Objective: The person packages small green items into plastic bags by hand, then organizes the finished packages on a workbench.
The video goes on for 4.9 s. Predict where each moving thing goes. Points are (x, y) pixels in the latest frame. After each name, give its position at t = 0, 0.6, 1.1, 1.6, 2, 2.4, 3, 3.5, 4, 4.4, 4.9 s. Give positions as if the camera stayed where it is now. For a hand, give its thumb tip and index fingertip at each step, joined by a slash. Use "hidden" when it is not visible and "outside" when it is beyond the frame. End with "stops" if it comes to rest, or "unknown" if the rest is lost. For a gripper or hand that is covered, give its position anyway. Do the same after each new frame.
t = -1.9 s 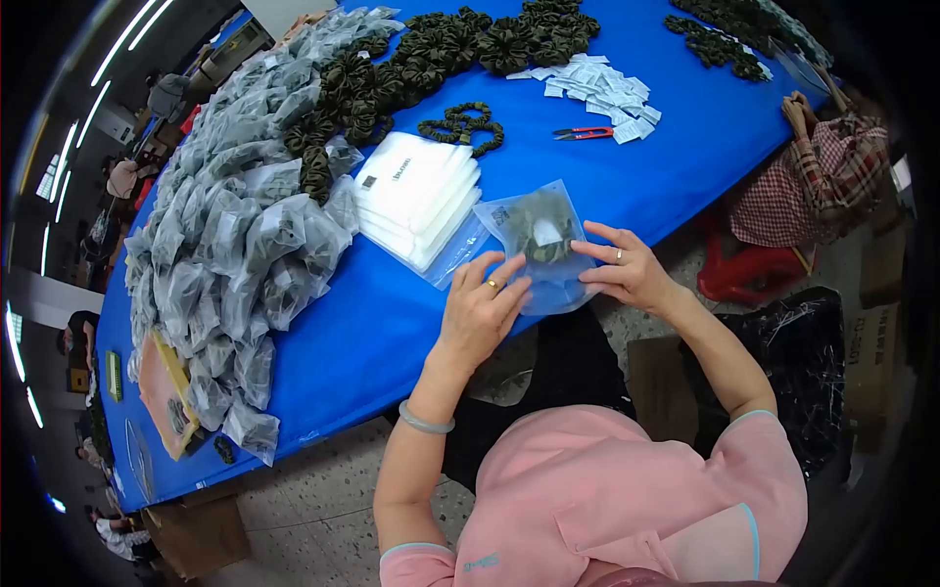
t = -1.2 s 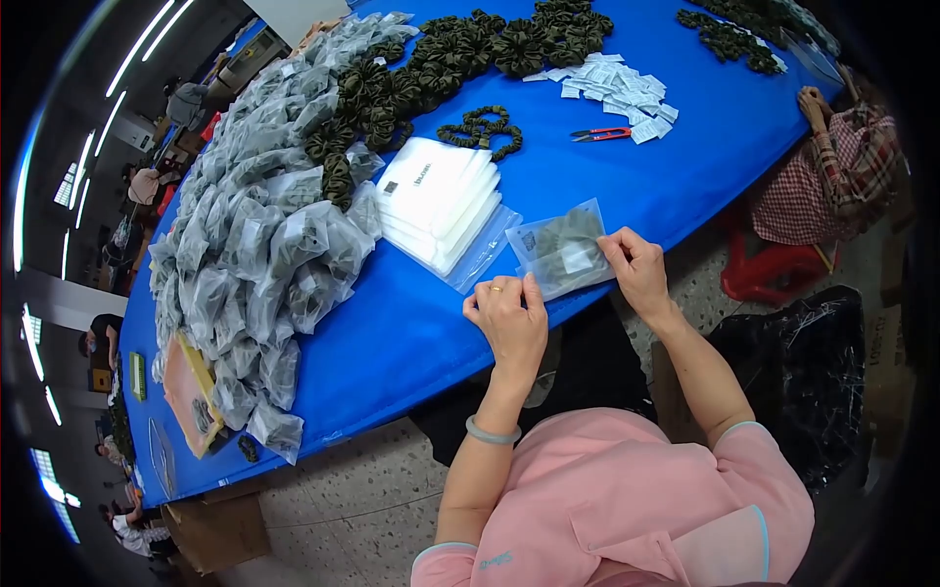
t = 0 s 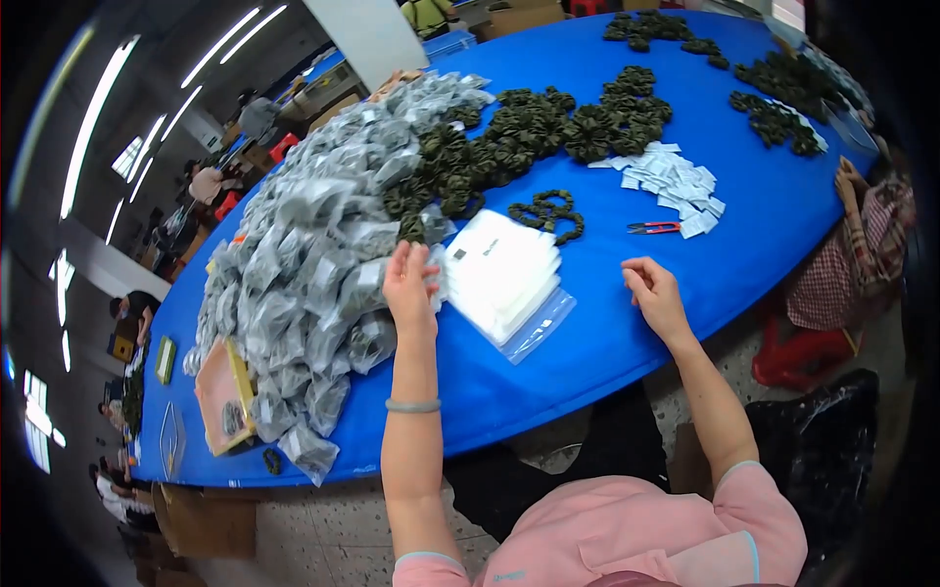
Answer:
large green scrunchie: (458, 197) (458, 197) (458, 197) (458, 197) (463, 191) (463, 195) (606, 265) (604, 270) (631, 238) (693, 235) (675, 269)
thin green scrunchie: (567, 226) (567, 226) (567, 226) (567, 226) (567, 226) (561, 230) (607, 163) hidden hidden hidden hidden
small white sachet: hidden (627, 178) (550, 188) (546, 195) (551, 194) hidden hidden hidden hidden hidden hidden
left hand: (413, 249)/(407, 248) (502, 291)/(497, 283) (501, 291)/(498, 282) (469, 207)/(454, 195) (471, 199)/(449, 191) (462, 199)/(449, 199) (613, 291)/(613, 264) (500, 273)/(498, 268) (548, 271)/(536, 252) (631, 346)/(635, 343) (498, 273)/(491, 272)
right hand: (633, 272)/(626, 273) (633, 173)/(632, 171) (548, 203)/(549, 196) (547, 204)/(544, 190) (553, 194)/(551, 178) (558, 209)/(553, 192) (621, 185)/(619, 169) (600, 300)/(599, 261) (636, 258)/(635, 235) (708, 244)/(700, 227) (690, 277)/(683, 258)

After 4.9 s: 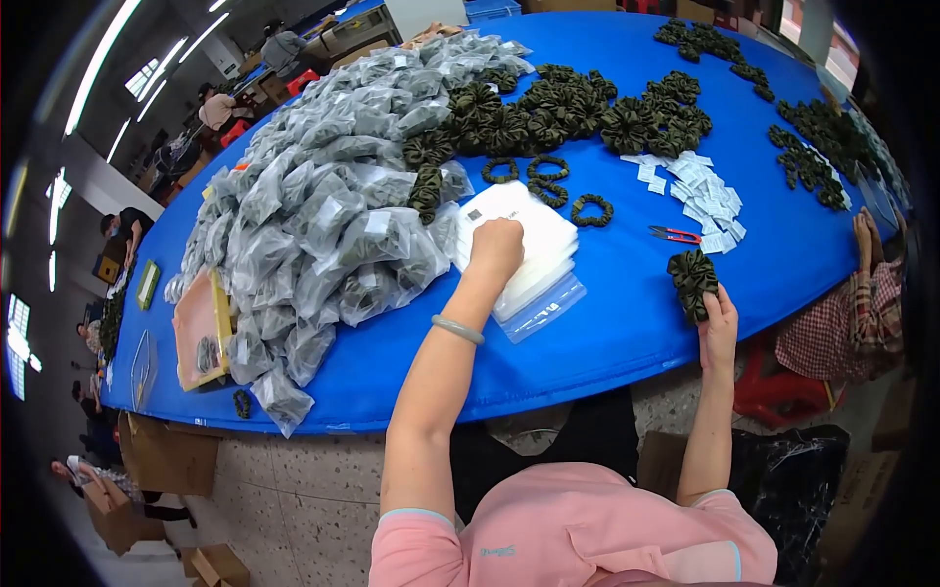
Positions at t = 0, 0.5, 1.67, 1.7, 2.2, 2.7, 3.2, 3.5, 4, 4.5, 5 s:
frosted zip bag: (514, 227) (503, 225) (601, 287) (601, 286) (596, 274) (529, 289) (529, 291) (606, 315) (613, 319) (607, 320) (607, 328)
large green scrunchie: (692, 282) (690, 283) (619, 335) (615, 341) (600, 315) (547, 296) (553, 298) (610, 320) (623, 310) (615, 312) (612, 322)
left hand: (511, 244)/(504, 242) (518, 253)/(516, 252) (594, 321)/(587, 323) (592, 319)/(586, 319) (598, 311)/(589, 311) (560, 344)/(550, 355) (536, 356)/(528, 372) (580, 372)/(570, 386) (589, 373)/(576, 389) (586, 362)/(572, 384) (595, 375)/(588, 397)
right hand: (705, 293)/(701, 273) (706, 295)/(700, 278) (635, 365)/(632, 335) (629, 368)/(623, 340) (609, 336)/(606, 308) (551, 321)/(549, 283) (564, 313)/(570, 290) (641, 334)/(652, 324) (629, 337)/(650, 302) (638, 331)/(647, 314) (638, 371)/(644, 366)

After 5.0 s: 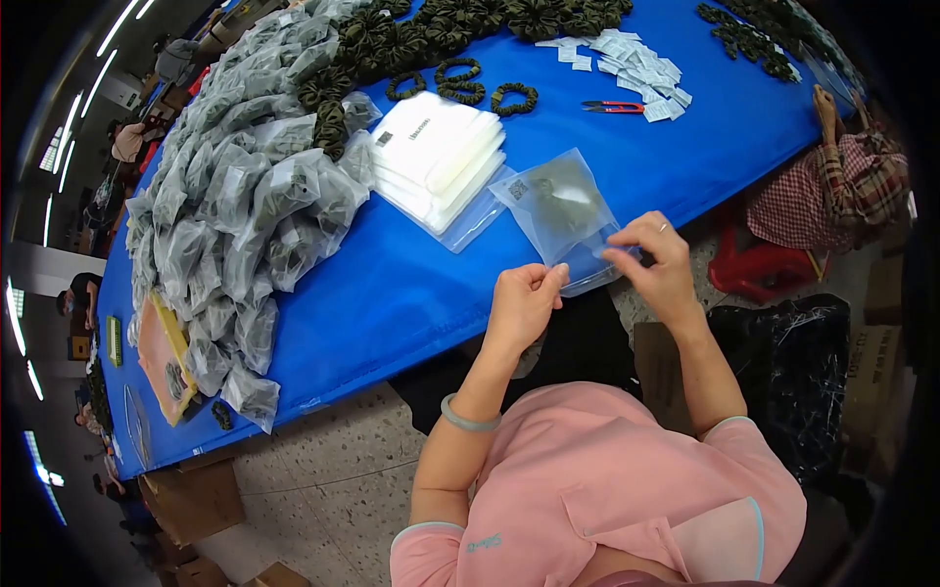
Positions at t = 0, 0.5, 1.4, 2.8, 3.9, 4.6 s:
frosted zip bag: (560, 214) (561, 212) (586, 238) (570, 213) (573, 217) (327, 108)
large green scrunchie: (562, 203) (563, 204) (591, 234) hidden hidden hidden
left hand: (560, 269)/(559, 296) (554, 266)/(561, 291) (561, 275)/(559, 270) (627, 225)/(587, 179) (604, 251)/(574, 190) (357, 130)/(308, 86)
right hand: (608, 253)/(613, 245) (569, 285)/(566, 284) (627, 275)/(623, 269) (746, 250)/(748, 248) (622, 152)/(619, 152) (625, 155)/(621, 155)

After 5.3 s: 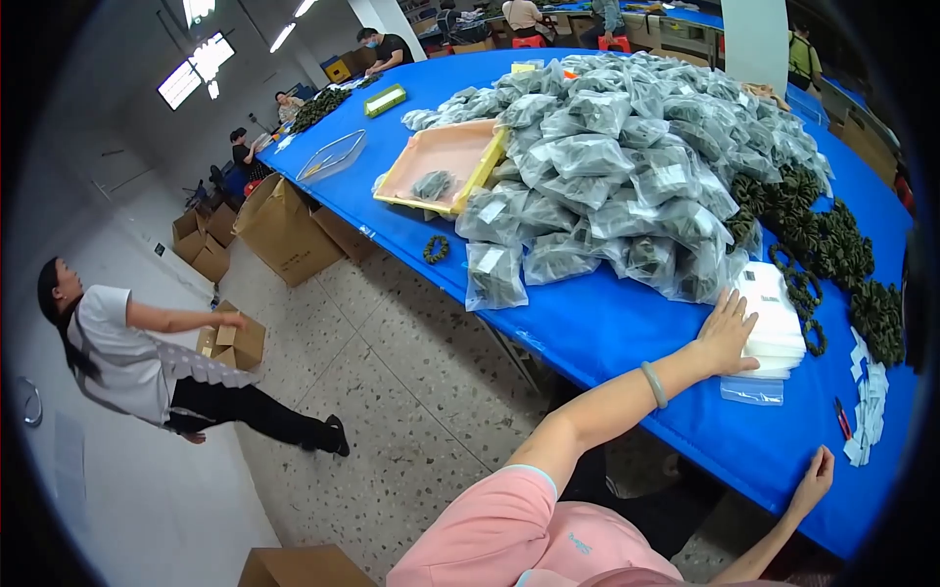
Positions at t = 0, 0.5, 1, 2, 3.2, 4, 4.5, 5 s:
thin green scrunchie: (814, 338) (814, 338) (814, 338) (814, 338) (779, 346) (770, 356) stops
small white sachet: hidden hidden hidden hidden hidden (851, 349) (848, 350) (850, 330)
left hand: (754, 364)/(752, 315) (755, 364)/(750, 317) (756, 364)/(751, 317) (747, 360)/(741, 314) (764, 350)/(775, 308) (755, 375)/(764, 352) (757, 375)/(762, 355) (759, 375)/(772, 353)
right hand: (821, 455)/(819, 452) (821, 453)/(821, 451) (820, 454)/(821, 451) (820, 450)/(821, 446) (790, 368)/(789, 358) (842, 357)/(849, 352) (844, 357)/(849, 352) (847, 343)/(849, 333)

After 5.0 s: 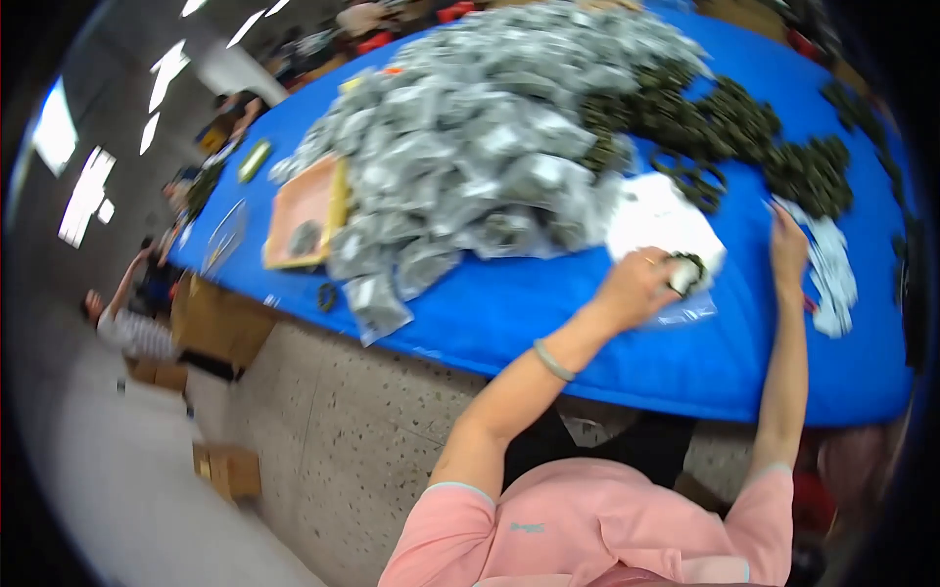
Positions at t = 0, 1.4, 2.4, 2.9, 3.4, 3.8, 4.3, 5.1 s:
thin green scrunchie: (684, 273) (683, 263) (697, 98) hidden hidden hidden hidden hidden
large green scrunchie: hidden hidden (683, 119) (670, 121) (682, 126) (716, 128) (755, 332) (760, 331)
left hand: (673, 297)/(679, 270) (656, 281)/(665, 249) (662, 282)/(666, 258) (661, 290)/(662, 266) (661, 294)/(659, 274) (662, 295)/(661, 275) (663, 268)/(668, 250) (659, 242)/(654, 241)
right hand: (773, 220)/(773, 209) (691, 295)/(683, 268) (694, 115)/(700, 100) (692, 143)/(679, 113) (700, 141)/(690, 112) (728, 143)/(728, 122) (757, 367)/(763, 328) (756, 362)/(768, 331)

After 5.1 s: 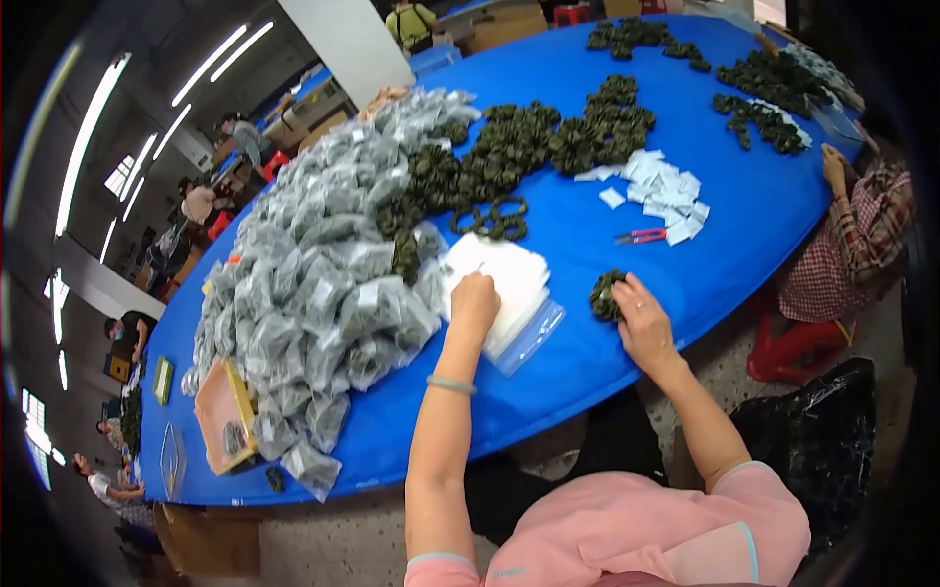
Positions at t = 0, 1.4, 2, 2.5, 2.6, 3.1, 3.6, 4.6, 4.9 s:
large green scrunchie: (609, 295) hidden (554, 336) (568, 363) (569, 350) (587, 346) (575, 322) (578, 329) (584, 334)
frosted zip bag: (492, 267) (545, 296) (533, 289) (564, 310) (567, 324) (581, 328) (585, 331) (594, 326) (605, 334)
left hand: (486, 292)/(483, 294) (561, 353)/(558, 343) (529, 324)/(532, 326) (553, 338)/(571, 336) (562, 342)/(579, 342) (568, 347)/(578, 346) (569, 372)/(564, 374) (580, 376)/(584, 394) (579, 378)/(585, 399)
right hand: (627, 318)/(615, 290) (574, 360)/(554, 343) (577, 352)/(553, 325) (584, 367)/(571, 353) (586, 364)/(573, 347) (612, 364)/(613, 335) (608, 336)/(616, 318) (599, 395)/(598, 392) (828, 327)/(828, 319)

